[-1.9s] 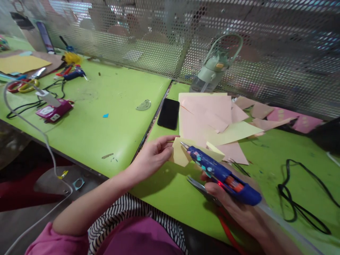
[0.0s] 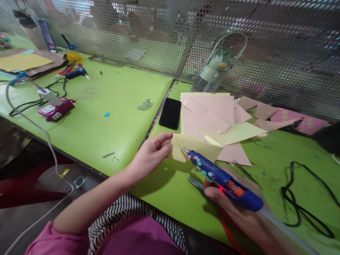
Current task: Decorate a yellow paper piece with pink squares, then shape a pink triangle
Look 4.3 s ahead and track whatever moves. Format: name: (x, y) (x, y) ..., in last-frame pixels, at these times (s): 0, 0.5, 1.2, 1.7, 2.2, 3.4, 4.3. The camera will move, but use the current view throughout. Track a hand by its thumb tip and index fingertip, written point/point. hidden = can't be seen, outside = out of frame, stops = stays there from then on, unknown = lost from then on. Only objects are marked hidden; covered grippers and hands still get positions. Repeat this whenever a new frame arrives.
yellow paper glasses: (194, 147) (195, 146) (195, 145) (192, 142) stops
left hand: (175, 143)/(182, 136) (174, 141)/(181, 132) (172, 141)/(177, 131) (169, 138)/(172, 127) (169, 137)/(171, 125) (168, 135)/(169, 123) (168, 136)/(169, 123)

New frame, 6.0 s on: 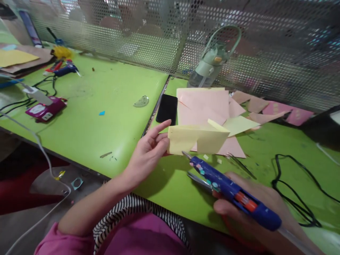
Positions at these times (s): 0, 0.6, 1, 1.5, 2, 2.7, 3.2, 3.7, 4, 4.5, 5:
blue hot glue gun: hidden (236, 191) (286, 177) (301, 168) stops
yellow paper glasses: (197, 139) (192, 137) (188, 136) (186, 137) (185, 138) stops
metal tweezers: (242, 166) (242, 166) (242, 166) (239, 163) (243, 167) (241, 164) (243, 169) (240, 170) (240, 167) (239, 164) (233, 156)
left hand: (171, 136)/(171, 121) (170, 135)/(169, 120) (165, 133)/(162, 119) (166, 134)/(162, 121) stops

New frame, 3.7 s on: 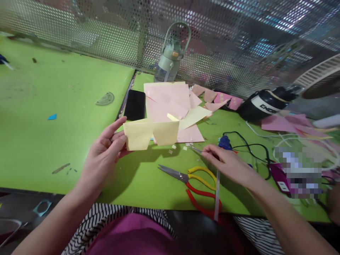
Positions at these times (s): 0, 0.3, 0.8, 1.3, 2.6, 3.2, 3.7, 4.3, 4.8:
metal tweezers: (199, 151) (199, 149) (198, 146) (193, 140) (205, 142) (197, 145) (199, 146) (198, 148) (182, 143)
small pink paper square: hidden hidden hidden hidden hidden (189, 146) (189, 146) (188, 147) (168, 143)
left hand: (128, 133)/(127, 118) (128, 133)/(126, 118) (128, 134)/(126, 118) (129, 133)/(125, 117) (128, 134)/(126, 118) (129, 133)/(126, 119) (131, 134)/(126, 119) (129, 133)/(126, 119) (133, 132)/(134, 119)
right hand: (201, 152)/(204, 157) (201, 149)/(205, 154) (202, 145)/(204, 151) (197, 140)/(199, 145) (209, 141)/(211, 147) (200, 144)/(203, 151) (201, 145)/(206, 152) (200, 146)/(203, 154) (190, 144)/(190, 151)

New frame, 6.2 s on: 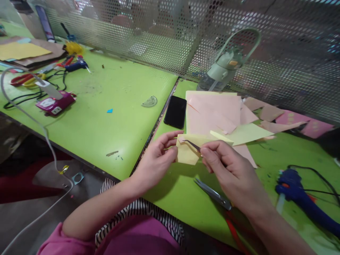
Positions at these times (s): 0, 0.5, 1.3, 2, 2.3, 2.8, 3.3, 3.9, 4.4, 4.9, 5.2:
yellow paper glasses: (195, 145) (196, 146) (200, 148) (201, 154) (199, 154) (203, 161) (194, 159) (194, 162) (201, 162) (202, 158) (203, 158)
metal tweezers: (194, 145) (193, 146) (195, 151) (199, 152) (197, 153) (241, 153) (255, 180) (246, 177) (205, 173) (196, 167) (196, 169)
small pink paper square: (182, 140) (182, 142) (179, 142) (183, 146) (183, 146) (176, 145) (170, 145) (171, 149) (179, 150) (181, 147) (182, 149)
small pink paper square: hidden hidden hidden hidden hidden hidden (234, 168) (233, 169) (190, 165) (184, 159) (184, 160)
left hand: (180, 146)/(184, 133) (184, 141)/(186, 135) (181, 139)/(181, 140) (184, 143)/(186, 143) (184, 144)/(187, 144) (181, 142)/(179, 144) (177, 145)/(175, 136) (179, 160)/(175, 137) (182, 155)/(173, 135) (186, 158)/(176, 134) (187, 157)/(178, 134)
right hand: (201, 148)/(200, 156) (200, 148)/(200, 157) (201, 153)/(200, 160) (207, 157)/(202, 160) (205, 156)/(203, 160) (250, 159)/(242, 158) (265, 184)/(265, 193) (251, 175)/(253, 188) (212, 176)/(212, 189) (201, 168)/(204, 182) (201, 169)/(203, 183)

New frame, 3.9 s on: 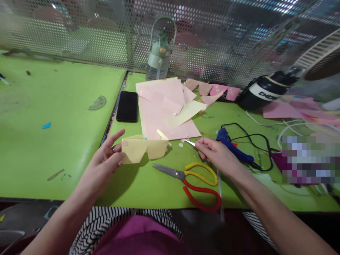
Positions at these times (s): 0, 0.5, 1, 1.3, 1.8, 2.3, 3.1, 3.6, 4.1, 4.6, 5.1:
yellow paper glasses: (146, 148) (150, 145) (148, 142) (148, 142) (144, 143) (145, 141) (146, 141) (148, 141) (141, 148) (149, 141) (149, 144)
metal tweezers: (192, 144) (152, 155) (146, 152) (144, 153) (153, 144) (147, 145) (144, 168) (146, 165) (148, 144) (151, 159) (143, 172)
small pink paper square: (126, 143) (131, 142) (130, 138) (131, 139) (132, 138) (133, 139) (131, 136) (132, 137) (133, 137) (134, 137) (136, 140)
small pink paper square: (183, 141) (140, 152) (136, 149) (134, 149) (137, 149) (138, 149) hidden hidden hidden (138, 151) hidden
left hand: (128, 151)/(125, 130) (130, 145)/(124, 129) (133, 147)/(126, 127) (132, 146)/(126, 126) (133, 146)/(125, 125) (132, 146)/(128, 126) (126, 145)/(122, 126) (127, 145)/(124, 127) (133, 145)/(137, 132) (131, 144)/(133, 130) (131, 146)/(133, 131)
right hand: (194, 141)/(198, 151) (155, 155)/(161, 166) (147, 152)/(156, 162) (146, 153)/(153, 164) (141, 152)/(145, 151) (138, 148)/(140, 149) (146, 160)/(127, 150) (149, 157)/(133, 145) (139, 143)/(133, 134) (147, 155)/(135, 150) (144, 161)/(133, 154)

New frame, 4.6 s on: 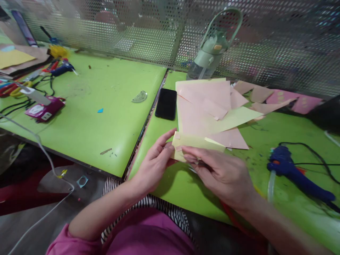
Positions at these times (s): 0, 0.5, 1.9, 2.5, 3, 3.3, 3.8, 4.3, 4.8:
yellow paper glasses: (195, 145) (195, 147) (196, 149) (186, 144) (184, 141) (184, 140) (184, 141) (184, 141) (190, 139)
metal tweezers: (197, 163) (184, 174) (223, 157) (247, 161) (244, 157) (237, 154) (245, 154) (240, 149) (206, 152)
small pink paper square: (178, 137) (180, 140) (178, 137) (167, 135) (166, 132) (165, 132) (166, 132) (165, 133) (170, 132)
small pink paper square: (180, 151) hidden hidden (170, 147) (169, 143) (168, 143) (169, 143) (168, 143) (174, 142)
small pink paper square: hidden hidden hidden hidden hidden hidden (230, 151) (230, 151) (193, 151)
left hand: (175, 143)/(177, 129) (175, 145)/(175, 131) (174, 143)/(172, 128) (169, 141)/(167, 128) (166, 144)/(164, 131) (166, 144)/(164, 132) (166, 144)/(164, 131) (166, 144)/(164, 131) (170, 142)/(168, 129)
right hand: (192, 158)/(179, 150) (187, 163)/(176, 153) (216, 160)/(210, 144) (259, 165)/(258, 175) (250, 155)/(250, 167) (246, 153)/(242, 164) (248, 155)/(249, 158) (247, 151)/(247, 159) (210, 154)/(212, 166)

